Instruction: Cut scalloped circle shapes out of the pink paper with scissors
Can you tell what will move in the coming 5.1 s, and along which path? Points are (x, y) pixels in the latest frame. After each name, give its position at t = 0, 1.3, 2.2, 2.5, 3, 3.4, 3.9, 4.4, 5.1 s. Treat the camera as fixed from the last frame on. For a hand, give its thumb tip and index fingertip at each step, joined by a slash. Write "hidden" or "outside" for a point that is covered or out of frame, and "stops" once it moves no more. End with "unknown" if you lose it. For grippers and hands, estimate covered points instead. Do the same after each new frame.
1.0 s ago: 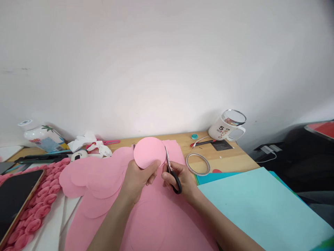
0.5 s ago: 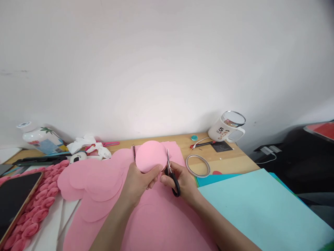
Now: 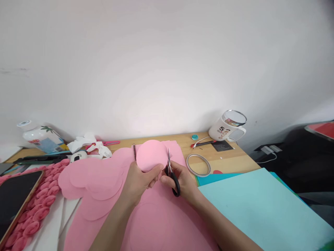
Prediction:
left hand: (162, 167)/(154, 178) (160, 165)/(152, 178) (162, 164)/(150, 179) (160, 164)/(149, 179) (159, 163)/(147, 178) (158, 162)/(147, 178) (159, 163)/(151, 175) (161, 164)/(154, 176) (161, 162)/(155, 178)

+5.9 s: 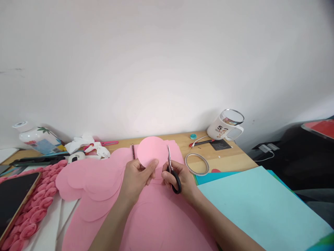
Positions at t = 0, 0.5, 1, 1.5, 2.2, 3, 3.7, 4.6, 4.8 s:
black-handled scissors: (171, 169) (174, 167) (172, 167) (179, 162) (169, 170) stops
pink paper circle: (153, 153) (153, 153) (144, 153) (156, 158) (151, 158) stops
left hand: (159, 162)/(153, 178) (161, 162)/(158, 177) (158, 159)/(158, 170) (161, 165)/(158, 177) (159, 163)/(158, 172) (157, 166)/(152, 179) (156, 164)/(144, 177) (156, 164)/(144, 174) (156, 165)/(148, 171)
right hand: (162, 174)/(167, 177) (163, 168)/(167, 168) (162, 168)/(165, 167) (167, 165)/(172, 163) (160, 178)/(165, 175) (158, 178)/(167, 175) (157, 178)/(165, 176) stops

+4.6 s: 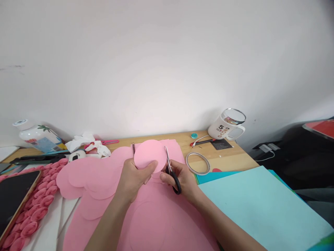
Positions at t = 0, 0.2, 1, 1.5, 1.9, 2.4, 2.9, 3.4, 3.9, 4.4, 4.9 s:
black-handled scissors: (170, 169) (170, 169) (171, 170) (171, 170) (170, 170) (178, 162) (180, 161) (180, 162) (180, 161) (183, 160) (174, 167)
left hand: (157, 163)/(145, 172) (157, 164)/(149, 170) (157, 160)/(153, 170) (156, 160)/(152, 172) (156, 159)/(152, 173) (157, 162)/(153, 172) (158, 160)/(158, 166) (157, 157)/(158, 164) (157, 158)/(159, 165) (160, 162)/(157, 174) (155, 156)/(156, 171)
right hand: (158, 177)/(165, 176) (159, 175)/(165, 176) (160, 175)/(167, 178) (160, 175)/(168, 180) (160, 175)/(168, 180) (166, 165)/(170, 161) (167, 163)/(171, 161) (167, 164)/(171, 162) (167, 164)/(170, 162) (171, 160)/(173, 159) (164, 171)/(167, 167)

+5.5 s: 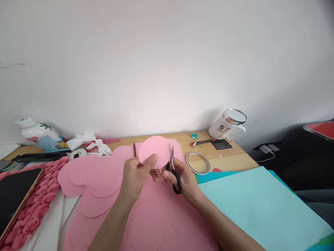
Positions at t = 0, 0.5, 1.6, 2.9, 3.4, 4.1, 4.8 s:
left hand: (159, 159)/(159, 174) (160, 159)/(161, 173) (159, 158)/(162, 172) (156, 155)/(155, 173) (158, 159)/(152, 173) (157, 156)/(156, 171) (158, 157)/(156, 173)
right hand: (163, 172)/(167, 172) (162, 172)/(167, 174) (163, 171)/(167, 173) (161, 174)/(168, 180) (167, 166)/(169, 168) (162, 176)/(165, 173) (162, 175)/(166, 175)

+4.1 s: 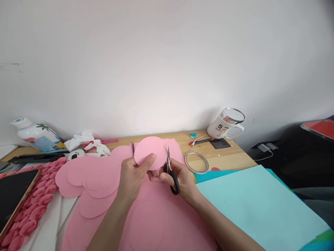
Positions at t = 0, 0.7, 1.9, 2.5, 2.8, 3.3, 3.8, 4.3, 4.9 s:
black-handled scissors: (170, 170) (170, 170) (185, 157) (181, 158) (187, 156) (190, 155) stops
pink paper circle: (150, 153) (151, 154) hidden (102, 179) stops
pink paper offcuts: hidden hidden (155, 171) (157, 169) (161, 168) outside hidden hidden hidden
left hand: (155, 156)/(155, 171) (156, 157)/(154, 174) (85, 162)/(89, 163) (161, 187)/(156, 155) (161, 171)/(168, 162) (177, 196)/(181, 194) (153, 165)/(154, 155) (150, 166)/(146, 156) (150, 167)/(146, 155)
right hand: (160, 176)/(163, 173) (160, 175)/(164, 175) (176, 154)/(178, 156) (172, 158)/(175, 153) (178, 153)/(179, 152) (184, 149)/(183, 148) (184, 148)/(187, 148) (182, 149)/(184, 149) (182, 148)/(184, 150)

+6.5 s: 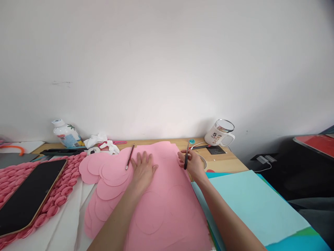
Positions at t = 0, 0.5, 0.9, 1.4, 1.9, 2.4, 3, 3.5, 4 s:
black-handled scissors: (186, 155) (178, 158) (177, 157) (203, 150) (213, 153) (197, 152) (169, 165) (169, 167) (173, 164)
pink sheet with traced circles: (162, 190) (162, 188) (163, 187) (173, 170) (181, 140) (169, 115) (135, 119) (138, 140) (139, 140)
right hand: (178, 152)/(182, 154) (179, 162)/(175, 156) (184, 163)/(176, 156) (197, 146)/(202, 143) (206, 145)/(211, 146) (193, 145)/(187, 142) (162, 174)/(158, 162) (159, 167)/(160, 166) (163, 165)/(166, 165)

